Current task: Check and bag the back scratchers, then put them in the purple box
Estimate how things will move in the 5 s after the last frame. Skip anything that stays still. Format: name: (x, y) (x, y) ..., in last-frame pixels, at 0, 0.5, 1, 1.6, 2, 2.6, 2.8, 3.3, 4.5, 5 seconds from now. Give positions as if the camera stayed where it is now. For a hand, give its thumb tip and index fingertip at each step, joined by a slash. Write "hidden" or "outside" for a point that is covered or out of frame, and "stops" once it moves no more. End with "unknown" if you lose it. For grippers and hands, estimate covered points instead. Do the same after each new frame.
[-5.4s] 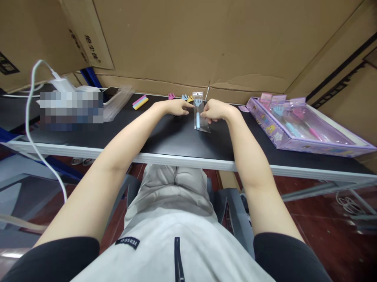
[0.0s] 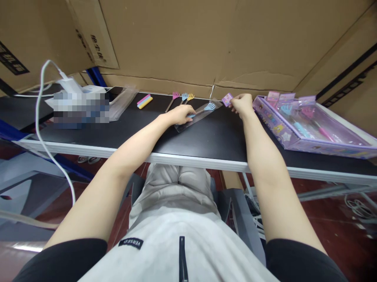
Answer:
blue back scratcher in clear bag: (199, 114) (194, 116) (189, 116) (189, 116) (188, 116) (178, 115) (170, 116) (168, 119) stops
small purple label card: (227, 99) (217, 104) (219, 107) (217, 106) (219, 103) (210, 104) (210, 104) (208, 103) (207, 107) (207, 108)
left hand: (190, 120)/(195, 116) (184, 118)/(191, 118) (173, 119)/(183, 119) (182, 117)/(183, 118) (181, 119)/(185, 117) (174, 114)/(179, 108) (199, 106)/(199, 103) (203, 103)/(204, 104) stops
right hand: (230, 103)/(227, 104) (220, 107)/(222, 107) (222, 109)/(224, 109) (220, 109)/(221, 108) (221, 106)/(224, 103) (211, 107)/(215, 102) (211, 107)/(216, 103) (210, 108)/(215, 102) (202, 107)/(206, 106) (207, 107)/(209, 106)

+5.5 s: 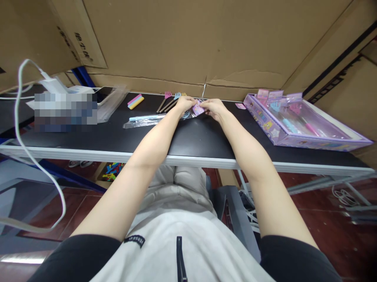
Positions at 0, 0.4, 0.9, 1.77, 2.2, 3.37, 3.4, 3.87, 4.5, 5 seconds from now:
blue back scratcher in clear bag: (161, 118) (164, 118) (164, 118) (165, 118) (165, 118) (165, 118) (164, 118) (176, 115) (179, 93) (176, 92)
small purple label card: (198, 108) (201, 108) (201, 107) (200, 108) (200, 108) (200, 107) (200, 107) (202, 105) (156, 57) (150, 74)
left hand: (198, 102)/(197, 103) (203, 117)/(200, 108) stops
right hand: (199, 107)/(202, 106) (202, 107)/(205, 104) (202, 105)/(204, 105) (202, 105)/(201, 104) (202, 104)/(202, 103) (202, 105)/(204, 107) (202, 105)/(204, 107) (206, 101)/(206, 103) (191, 90)/(195, 86) (184, 106)/(185, 89)

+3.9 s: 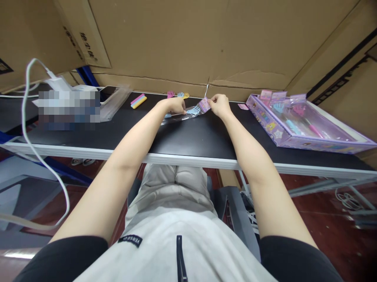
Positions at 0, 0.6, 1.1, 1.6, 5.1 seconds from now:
blue back scratcher in clear bag: (178, 115) (181, 93) (178, 92) (219, 83) (299, 120)
small purple label card: (204, 105) (158, 58) (153, 74) (195, 73) (283, 97)
left hand: (185, 117)/(184, 114) (179, 81)/(171, 83) (178, 87)/(173, 85) (188, 96)/(183, 94) (140, 99)/(138, 98)
right hand: (208, 102)/(209, 103) (193, 90)/(198, 86) (187, 106)/(187, 90) (237, 91)/(235, 79) (213, 111)/(208, 111)

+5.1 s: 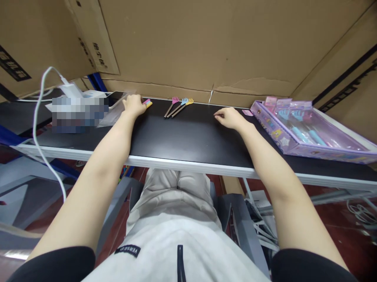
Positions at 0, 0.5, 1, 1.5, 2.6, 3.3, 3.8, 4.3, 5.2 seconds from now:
blue claw back scratcher with metal shaft: (178, 107) (178, 107) (175, 109) (176, 106) (187, 96) (204, 113) (206, 112) stops
light blue handle grip: (147, 103) (147, 103) (146, 104) (144, 105) (163, 102) (170, 108) (170, 107) (171, 108) (175, 109)
right hand: (217, 117)/(212, 116) (188, 109)/(185, 109) (169, 112)/(171, 108) (168, 106)/(168, 109) (177, 106)/(175, 103) (198, 114)/(192, 113) (199, 113)/(192, 111) (196, 111)/(192, 109) unknown

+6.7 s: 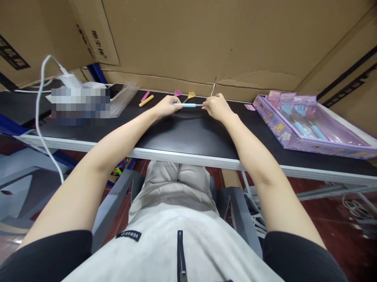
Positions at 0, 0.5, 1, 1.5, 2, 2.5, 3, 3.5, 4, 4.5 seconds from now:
light blue handle grip: (184, 105) (201, 118) (202, 119) (202, 119) (202, 119) (202, 119) (202, 119) (202, 120) (196, 116) (192, 113)
left hand: (183, 109)/(179, 110) (201, 120)/(198, 120) (189, 96)/(186, 97) (161, 107)/(164, 101) (161, 107)/(165, 101) (161, 107)/(165, 101) (167, 103)/(171, 96) (202, 116)/(206, 114) (197, 118)/(200, 116) (188, 115)/(196, 111)
right hand: (199, 105)/(199, 109) (202, 104)/(201, 106) (213, 99)/(210, 93) (215, 112)/(215, 106) (214, 112)/(214, 106) (214, 111)/(214, 107) (214, 111)/(214, 107) (214, 111)/(214, 107) (214, 111)/(213, 107) (212, 106)/(211, 109)

